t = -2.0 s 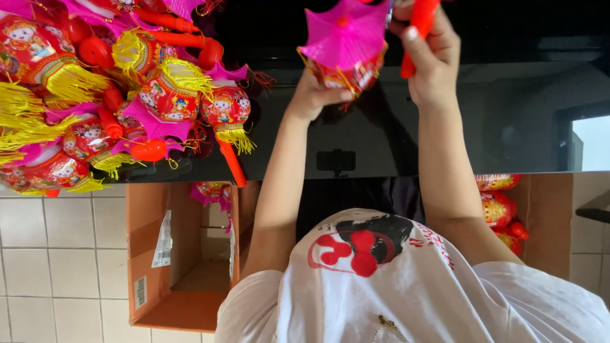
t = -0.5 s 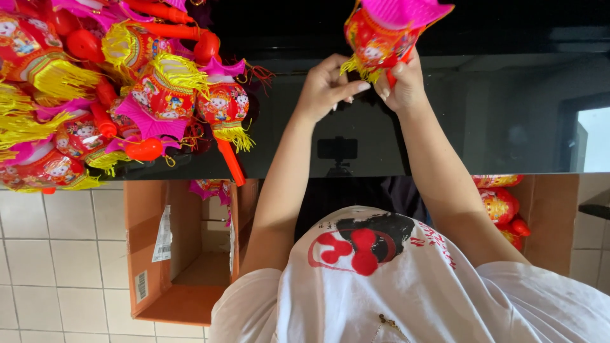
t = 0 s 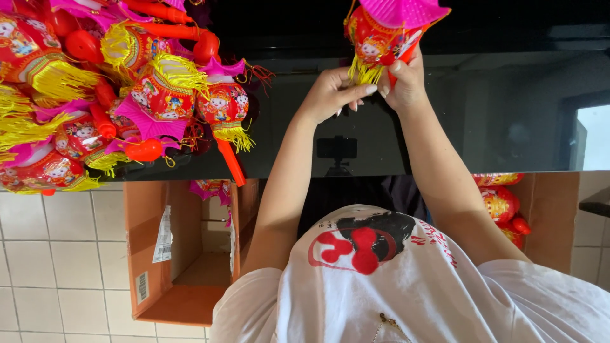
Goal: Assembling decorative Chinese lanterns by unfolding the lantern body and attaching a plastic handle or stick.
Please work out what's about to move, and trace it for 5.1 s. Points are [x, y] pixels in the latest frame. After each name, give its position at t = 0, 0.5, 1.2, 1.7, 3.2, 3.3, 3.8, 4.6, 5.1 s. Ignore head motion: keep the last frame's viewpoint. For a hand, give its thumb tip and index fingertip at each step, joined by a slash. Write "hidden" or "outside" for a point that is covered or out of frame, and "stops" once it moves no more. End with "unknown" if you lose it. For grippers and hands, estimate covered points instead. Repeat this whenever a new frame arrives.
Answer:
red lantern with pink roof, yellow tassel and red handle: [386, 30] [382, 32] [398, 32] [409, 28] [371, 33] [373, 31] [380, 25] [382, 20] [375, 29]
left hand: [373, 91]/[370, 91] [363, 76]/[360, 78] [361, 93]/[357, 94] [359, 85]/[353, 90] [342, 74]/[312, 38] [347, 79]/[323, 57] [350, 67]/[343, 65] [344, 69]/[339, 55] [314, 50]/[314, 42]
right hand: [394, 64]/[382, 40] [392, 66]/[379, 33] [416, 63]/[387, 38] [432, 61]/[393, 39] [368, 75]/[384, 31] [369, 71]/[385, 30] [375, 66]/[387, 28] [384, 63]/[394, 33] [382, 72]/[383, 35]

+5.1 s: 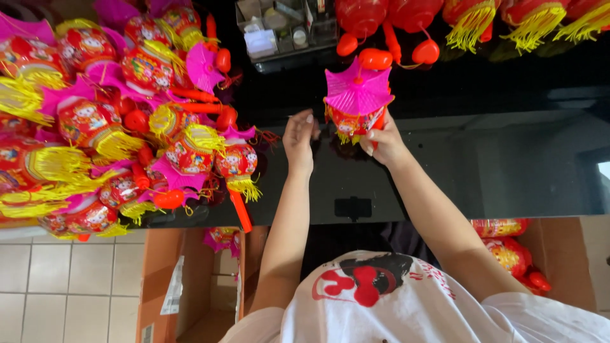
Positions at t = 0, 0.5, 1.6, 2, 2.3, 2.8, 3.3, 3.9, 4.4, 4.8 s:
left hand: [310, 119]/[310, 113] [322, 97]/[329, 89] [325, 105]/[331, 96] [330, 102]/[333, 97] stops
right hand: [365, 132]/[364, 106] [370, 128]/[359, 103] [369, 131]/[351, 109] stops

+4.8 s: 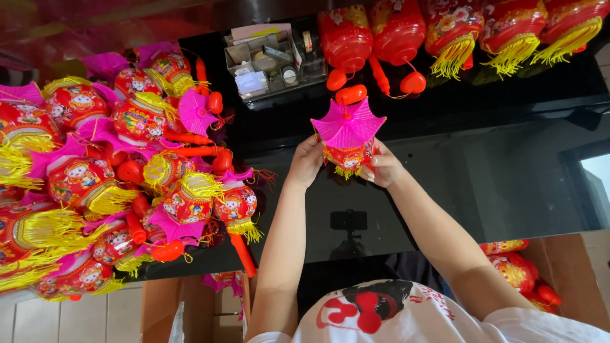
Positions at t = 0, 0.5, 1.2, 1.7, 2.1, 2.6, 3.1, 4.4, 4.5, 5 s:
red lantern with pink roof, yellow tassel and red handle: [348, 137] [347, 138] [349, 137] [348, 138] [348, 138] [362, 129] [365, 140] [316, 140] [314, 140] [365, 184]
left hand: [328, 141]/[334, 135] [329, 141]/[335, 134] [329, 143]/[335, 134] [328, 143]/[334, 134] [328, 142]/[334, 133] [309, 143]/[302, 124] [361, 177]/[338, 162] [340, 165]/[298, 135] [335, 167]/[296, 140] [334, 205]/[294, 148]
right hand: [371, 161]/[350, 143] [371, 162]/[351, 143] [372, 163]/[351, 143] [371, 163]/[351, 143] [371, 163]/[351, 144] [377, 159]/[365, 136] [365, 167]/[366, 147] [383, 175]/[385, 153] [399, 170]/[405, 150] [412, 171]/[410, 142]

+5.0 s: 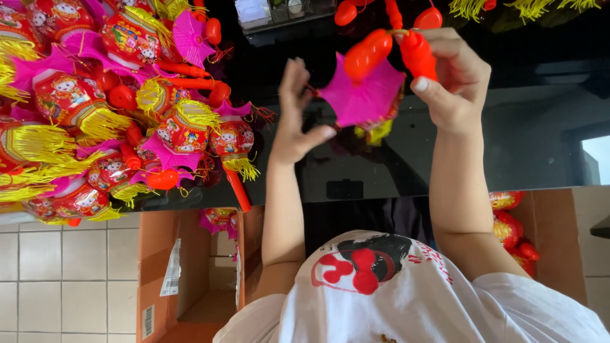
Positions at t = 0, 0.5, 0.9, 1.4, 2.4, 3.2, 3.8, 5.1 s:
red lantern with pink roof, yellow tassel and red handle: [365, 99] [366, 128] [352, 107] [325, 91] [333, 85] [336, 84] [339, 91] [337, 86]
left hand: [331, 127]/[293, 64] [366, 105]/[369, 66] [314, 105]/[349, 62] [305, 107]/[325, 94] [323, 106]/[325, 85] [337, 104]/[336, 80] [338, 109]/[334, 81] [334, 103]/[334, 79]
right hand: [416, 83]/[417, 51] [412, 78]/[388, 54] [414, 74]/[391, 46] [397, 65]/[407, 55] [394, 82]/[383, 80] [397, 86]/[386, 86] [403, 79]/[382, 85] [391, 83]/[375, 72]

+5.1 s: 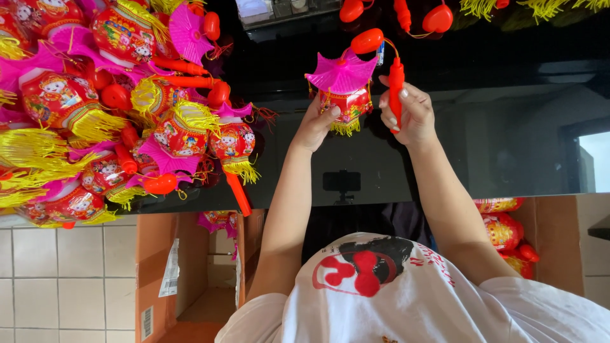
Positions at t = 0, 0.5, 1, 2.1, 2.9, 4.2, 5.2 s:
red lantern with pink roof, yellow tassel and red handle: [342, 91] [341, 90] [344, 90] [344, 88] [352, 93] [346, 88] [358, 129]
left hand: [339, 109]/[339, 83] [339, 107]/[338, 83] [349, 123]/[338, 88] [347, 112]/[336, 80] [321, 99]/[340, 80] [326, 93]/[354, 91] [363, 142]/[351, 94]
right hand: [400, 89]/[382, 77] [398, 89]/[381, 81] [402, 92]/[384, 76] [402, 86]/[383, 87] [400, 87]/[382, 81] [403, 79]/[384, 90] [405, 151]/[403, 138]

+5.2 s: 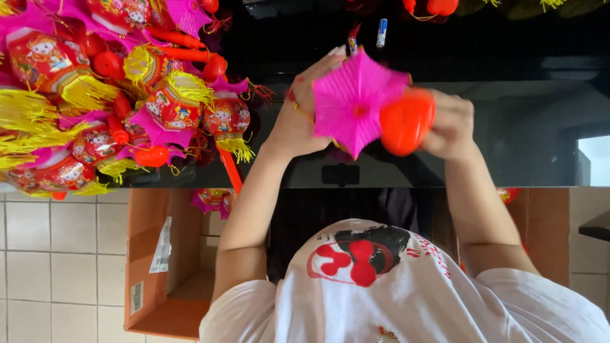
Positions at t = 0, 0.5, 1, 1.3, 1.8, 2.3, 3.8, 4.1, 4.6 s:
red lantern with pink roof, yellow tassel and red handle: [357, 105] [367, 171] [341, 118] [331, 100] [338, 89] [367, 68] [408, 78] [388, 121] [350, 108]
left hand: [361, 118]/[352, 67] [352, 172]/[360, 202] [349, 157]/[357, 108] [334, 136]/[352, 94] [336, 119]/[335, 70] [377, 129]/[336, 63] [337, 116]/[335, 115] [350, 150]/[357, 69] [342, 153]/[342, 79]
right hand: [403, 131]/[402, 117] [413, 192]/[400, 191] [426, 141]/[405, 121] [426, 100]/[397, 98] [398, 82]/[380, 72] [374, 104]/[384, 61] [397, 103]/[393, 58] [383, 109]/[380, 68] [449, 131]/[446, 37]

